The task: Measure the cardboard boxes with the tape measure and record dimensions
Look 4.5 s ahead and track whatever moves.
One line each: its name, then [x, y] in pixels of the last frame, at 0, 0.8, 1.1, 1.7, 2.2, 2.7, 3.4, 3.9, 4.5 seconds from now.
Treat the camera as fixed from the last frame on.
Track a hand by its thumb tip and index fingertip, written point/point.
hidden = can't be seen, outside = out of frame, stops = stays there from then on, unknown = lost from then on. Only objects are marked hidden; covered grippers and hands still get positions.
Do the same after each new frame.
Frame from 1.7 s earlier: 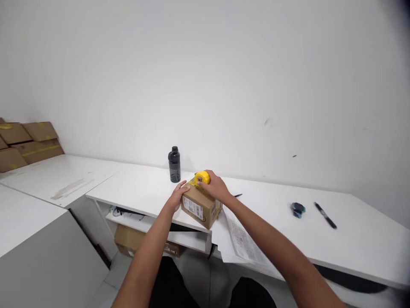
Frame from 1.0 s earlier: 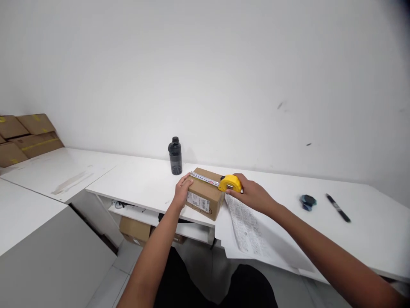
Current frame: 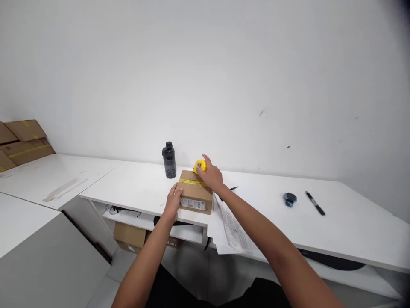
yellow tape measure: [200, 167] [194, 166] [189, 169] [188, 171] [202, 183] [209, 190] [188, 172] [203, 171] [196, 170]
left hand: [184, 186]/[179, 181] [184, 173]/[183, 170] [182, 178]/[176, 180] [183, 176]/[186, 176] [185, 175]/[188, 175] [186, 175]/[189, 175] [185, 175]/[187, 176] [180, 177]/[182, 179] [170, 182]/[175, 180]
right hand: [197, 166]/[203, 155] [192, 166]/[198, 161] [187, 170]/[191, 160] [186, 174]/[188, 164] [201, 186]/[201, 176] [208, 194]/[207, 183] [187, 177]/[189, 166] [208, 162]/[208, 163] [202, 159]/[202, 161]

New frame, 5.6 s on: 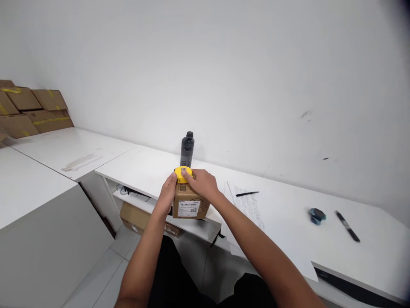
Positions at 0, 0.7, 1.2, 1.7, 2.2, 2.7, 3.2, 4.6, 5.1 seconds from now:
small cardboard box with yellow tape: [191, 201] [192, 198] [193, 200] [205, 207] [205, 200] [205, 201] [199, 198] [206, 200] [202, 182]
yellow tape measure: [183, 175] [188, 173] [187, 177] [212, 182] [261, 204] [259, 201] [231, 191] [203, 174] [203, 156]
left hand: [175, 173]/[181, 172] [178, 178]/[175, 167] [179, 186]/[176, 177] [188, 185]/[190, 179] [189, 184]/[192, 179] [189, 184]/[192, 179] [182, 184]/[185, 179] [186, 183]/[188, 179] [186, 168]/[188, 164]
right hand: [183, 172]/[189, 178] [184, 179]/[182, 161] [187, 180]/[177, 164] [206, 186]/[201, 169] [242, 207]/[236, 186] [240, 204]/[234, 184] [224, 187]/[224, 169] [193, 177]/[195, 165] [192, 161]/[197, 148]

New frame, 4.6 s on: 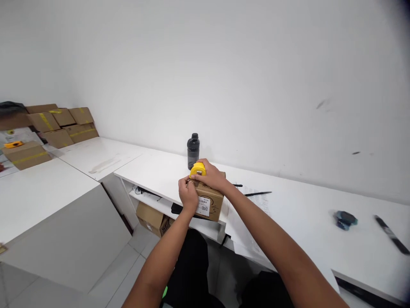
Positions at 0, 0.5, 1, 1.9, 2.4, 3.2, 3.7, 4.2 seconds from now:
small cardboard box with yellow tape: [209, 198] [206, 181] [207, 176] [207, 164] stops
yellow tape measure: [198, 170] [202, 154] [202, 151] [305, 192] [307, 183] stops
thin black pen: [258, 193] [258, 193] [258, 193] [258, 193] [266, 183] [280, 167] [294, 172] [305, 177]
stack of paper with handwritten notes: [263, 218] [263, 218] [263, 218] [263, 218] [268, 219] [266, 228] [267, 230] [265, 234]
left hand: [188, 181]/[190, 177] [190, 166]/[192, 163] [192, 163]/[193, 159] [197, 157]/[196, 153] [273, 175]/[273, 172] [266, 190]/[255, 172] [264, 194]/[249, 174] [259, 201]/[252, 179]
right hand: [193, 175]/[196, 164] [194, 160]/[199, 147] [196, 156]/[200, 145] [295, 188]/[306, 193] [278, 186]/[268, 177] [283, 180]/[281, 178] [295, 183]/[296, 183] [299, 174]/[299, 181]

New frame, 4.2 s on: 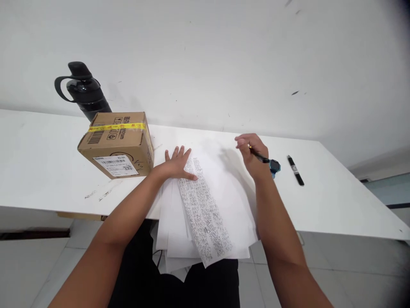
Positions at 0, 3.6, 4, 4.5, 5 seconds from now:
thin black pen: [258, 155] [336, 150] [335, 148] [333, 148] [330, 148]
stack of paper with handwritten notes: [206, 208] [310, 190] stops
left hand: [198, 181]/[191, 150] outside [371, 238]/[402, 243] [365, 225]/[407, 236] [363, 223]/[407, 237]
right hand: [243, 142]/[240, 150] [302, 143]/[295, 152] [303, 143]/[299, 153] [303, 144]/[300, 153] [304, 143]/[304, 154]

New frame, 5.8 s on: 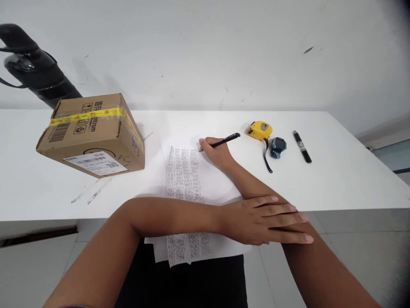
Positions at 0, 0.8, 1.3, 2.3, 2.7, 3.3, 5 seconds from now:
small cardboard box with yellow tape: [94, 136] [94, 136] [94, 136] [94, 136] [99, 158] [107, 159] [114, 162]
yellow tape measure: [259, 131] [259, 131] [259, 131] [239, 127] [235, 132] [229, 113] outside
thin black pen: [222, 141] [223, 140] [221, 143] [192, 156] stops
left hand: [267, 228]/[308, 239] [268, 230]/[307, 239] [271, 236]/[302, 237] [212, 174]/[227, 157] [67, 121]/[62, 111] [64, 130]/[68, 114] [33, 126]/[41, 124]
right hand: [201, 140]/[205, 152] [203, 138]/[208, 150] [202, 135]/[202, 144] [228, 126]/[241, 118] [225, 129]/[233, 123] [214, 111]/[229, 101] [27, 139]/outside

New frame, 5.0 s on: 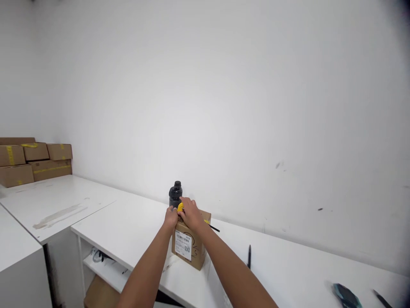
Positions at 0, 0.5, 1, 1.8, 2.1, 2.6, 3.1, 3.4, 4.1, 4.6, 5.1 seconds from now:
small cardboard box with yellow tape: [190, 240] [191, 241] [193, 238] [195, 233] stops
yellow tape measure: [181, 208] [179, 208] [192, 211] [214, 218] [223, 225] [218, 224] stops
right hand: [182, 212]/[178, 199] [179, 212]/[174, 205] [192, 217]/[187, 208] [211, 223]/[204, 213] [224, 230]/[218, 219] [219, 228]/[211, 217] [218, 228]/[211, 218] [218, 228]/[212, 219] [218, 229]/[214, 220] [217, 227]/[212, 219] [216, 226]/[212, 220]

